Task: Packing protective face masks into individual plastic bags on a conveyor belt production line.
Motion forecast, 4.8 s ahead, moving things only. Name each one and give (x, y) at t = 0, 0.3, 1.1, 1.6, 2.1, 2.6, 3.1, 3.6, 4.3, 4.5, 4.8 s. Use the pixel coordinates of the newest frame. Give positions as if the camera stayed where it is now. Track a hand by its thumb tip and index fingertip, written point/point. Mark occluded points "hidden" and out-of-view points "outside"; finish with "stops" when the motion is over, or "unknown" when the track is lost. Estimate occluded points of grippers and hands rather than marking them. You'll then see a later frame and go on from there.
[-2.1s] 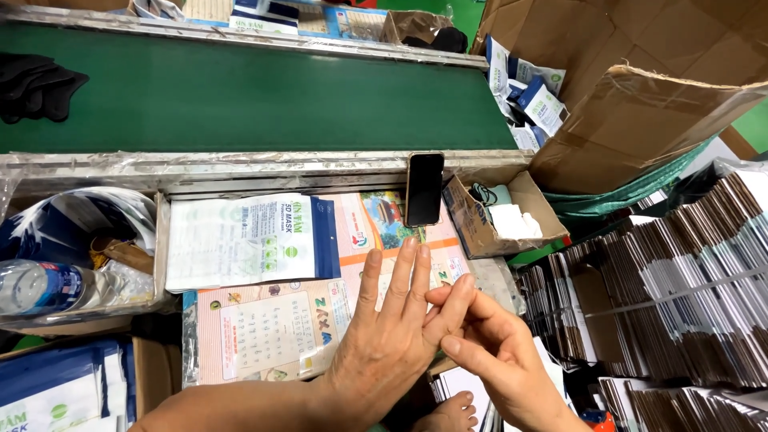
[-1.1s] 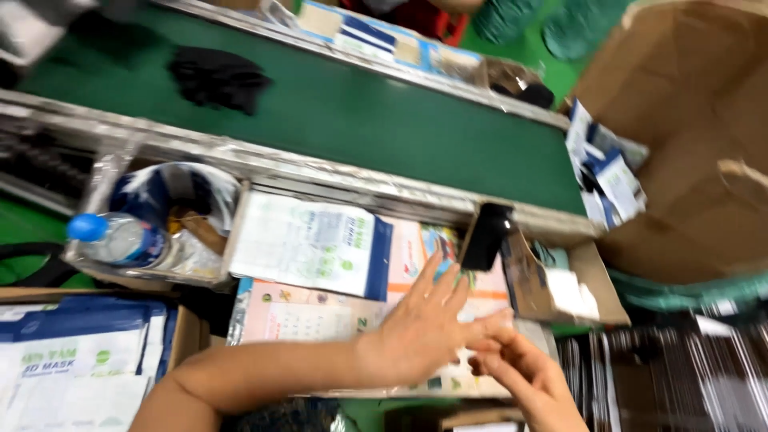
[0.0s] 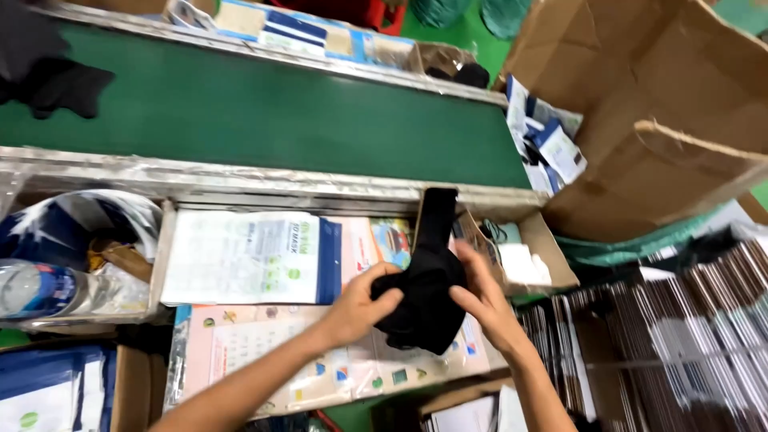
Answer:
stack of black masks: (422, 300) (600, 386) (439, 310) (431, 316) (426, 305) (432, 302) (475, 351) hidden hidden hidden hidden
white and blue mask bag: (252, 258) (252, 258) (252, 258) (252, 258) (252, 258) (319, 274) (386, 302) (431, 361) stops
left hand: (399, 296)/(406, 286) (365, 277)/(383, 273) (415, 336)/(409, 277) (415, 340)/(417, 271) (354, 250)/(348, 239) (358, 282)/(355, 287) (416, 308)/(429, 243) (464, 370)/(478, 288) (454, 325)/(447, 318) (448, 331)/(451, 325) (447, 334)/(447, 324)
right hand: (453, 291)/(460, 247) (479, 307)/(480, 282) (407, 345)/(420, 297) (404, 338)/(408, 310) (405, 318)/(411, 301) (415, 314)/(418, 293) (445, 317)/(445, 284) (442, 343)/(448, 325) (459, 317)/(466, 316) (457, 324)/(464, 319) (450, 322)/(463, 323)

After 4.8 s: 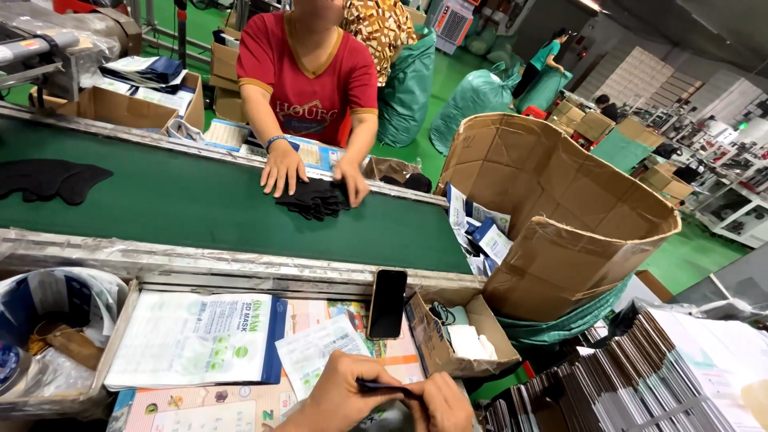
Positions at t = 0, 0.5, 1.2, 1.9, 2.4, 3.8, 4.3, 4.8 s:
stack of black masks: (50, 180) (50, 180) (50, 180) (50, 180) (50, 180) (50, 180) (50, 180) (169, 198)
white and blue mask bag: (384, 410) (384, 411) (349, 381) hidden hidden hidden hidden hidden
white and blue mask bag: (322, 354) (322, 354) (325, 356) (328, 357) (323, 317) (353, 405) (199, 347) (194, 343)
white and blue mask bag: hidden hidden hidden hidden (339, 383) (367, 412) hidden hidden
left hand: (397, 396)/(396, 386) (395, 398)/(390, 391) (316, 318)/(319, 292) (359, 421)/(364, 380) (306, 305)/(309, 280) (335, 418)/(348, 390) (191, 315)/(204, 276) (220, 223)/(183, 168)
right hand: (403, 391)/(414, 390) (402, 397)/(409, 393) (398, 366)/(395, 375) (423, 353)/(412, 347) (426, 360)/(416, 354) (385, 403)/(376, 383) (363, 404)/(362, 371) (366, 417)/(360, 395)

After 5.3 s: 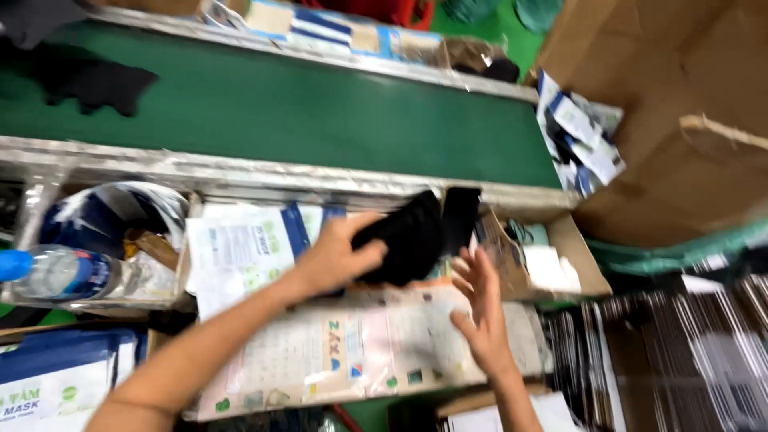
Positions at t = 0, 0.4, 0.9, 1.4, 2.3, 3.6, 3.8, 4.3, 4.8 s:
stack of black masks: (402, 240) (613, 416) (452, 292) (440, 326) (444, 324) (442, 335) (470, 334) (489, 353) hidden
white and blue mask bag: (250, 252) (250, 252) (250, 252) (250, 252) (246, 263) (292, 254) (382, 297) (433, 312) (438, 360)
left hand: (380, 250)/(386, 234) (384, 288)/(407, 258) (435, 309)/(430, 290) (419, 349)/(417, 303) (318, 224)/(301, 223) (336, 261)/(335, 262) (417, 296)/(414, 296) (467, 350)/(482, 319) (462, 366)/(467, 337)
right hand: (447, 306)/(476, 251) (508, 352)/(494, 316) (467, 316)/(488, 286) (431, 355)/(445, 304) (429, 332)/(436, 309) (432, 335)/(437, 299) (441, 317)/(450, 289) (471, 341)/(467, 318) (477, 364)/(473, 341)

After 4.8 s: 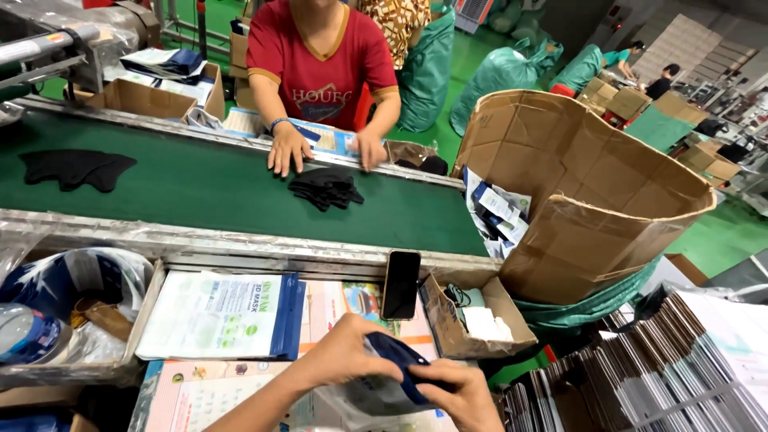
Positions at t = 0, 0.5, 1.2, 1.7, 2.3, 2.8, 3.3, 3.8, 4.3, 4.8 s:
stack of black masks: (77, 168) (77, 168) (77, 168) (77, 168) (77, 168) (77, 168) (77, 168) (77, 168) (77, 168) (186, 183)
white and blue mask bag: (378, 378) (383, 385) (384, 382) (384, 385) (383, 395) (380, 378) (345, 367) (440, 222) hidden hidden
left hand: (397, 378)/(401, 356) (412, 367)/(408, 358) (405, 371)/(405, 362) (407, 376)/(396, 366) (406, 392)/(407, 378) (390, 354)/(393, 353) (353, 313)/(347, 341) (313, 280)/(300, 241) (310, 264)/(298, 226) (203, 197)/(197, 178)
right hand: (418, 392)/(413, 371) (424, 368)/(423, 361) (415, 371)/(417, 362) (409, 379)/(413, 371) (412, 391)/(413, 379) (410, 378)/(416, 370) (402, 371)/(410, 371) (474, 280)/(461, 276) (406, 358)/(394, 352) (395, 390)/(393, 376)

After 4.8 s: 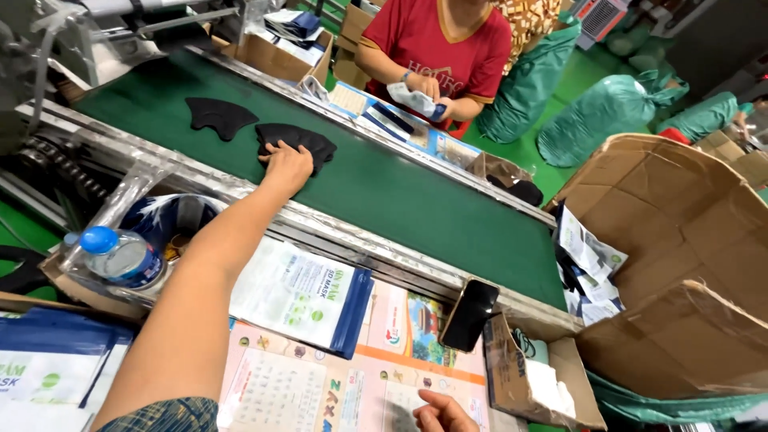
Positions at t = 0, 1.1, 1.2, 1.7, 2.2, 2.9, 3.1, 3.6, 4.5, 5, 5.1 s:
stack of black masks: (296, 146) (547, 353) (504, 349) (474, 386) (472, 390) (469, 374) (493, 368) (572, 429) hidden hidden hidden
white and blue mask bag: (300, 294) (300, 294) (300, 294) (300, 294) (300, 294) (297, 283) (378, 325) (426, 361) (432, 408) (454, 425) (460, 430)
left hand: (299, 161)/(299, 142) (433, 408)/(443, 350) (448, 414)/(450, 376) (421, 411)/(436, 367) (433, 402)/(444, 385) (352, 285)/(348, 286) (401, 348)/(409, 336) (462, 371)/(473, 346) (459, 418)/(464, 391) (477, 410)/(476, 398) (483, 415)/(479, 403)
right hand: (425, 409)/(427, 394) (496, 383)/(505, 370) (466, 383)/(474, 370) (413, 412)/(429, 367) (409, 413)/(421, 380) (418, 404)/(430, 375) (424, 381)/(437, 352) (463, 404)/(473, 382) (449, 427)/(453, 409) (477, 415)/(490, 400) (486, 414)/(487, 406)

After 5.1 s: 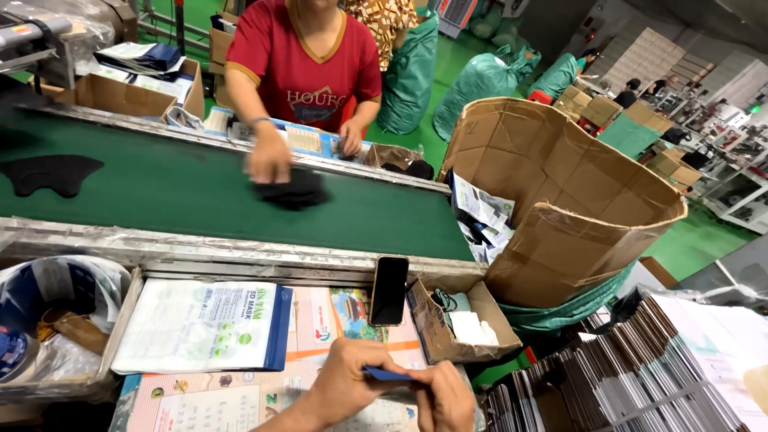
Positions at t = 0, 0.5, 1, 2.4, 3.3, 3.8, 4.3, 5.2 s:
stack of black masks: (50, 174) (50, 174) (50, 174) (50, 174) (50, 174) (50, 174) (50, 174) (315, 271)
white and blue mask bag: (382, 402) (381, 401) (353, 374) hidden hidden hidden hidden hidden
left hand: (406, 381)/(400, 372) (402, 382)/(392, 379) (351, 329)/(348, 359) (357, 393)/(352, 398) (361, 394)/(358, 396) (307, 288)/(308, 286) (247, 244)/(246, 244) (317, 293)/(331, 266)
right hand: (418, 381)/(415, 372) (409, 380)/(412, 377) (400, 376)/(407, 372) (368, 388)/(364, 384) (372, 390)/(370, 386) (383, 397)/(381, 391) (393, 400)/(396, 396) (404, 363)/(407, 337)

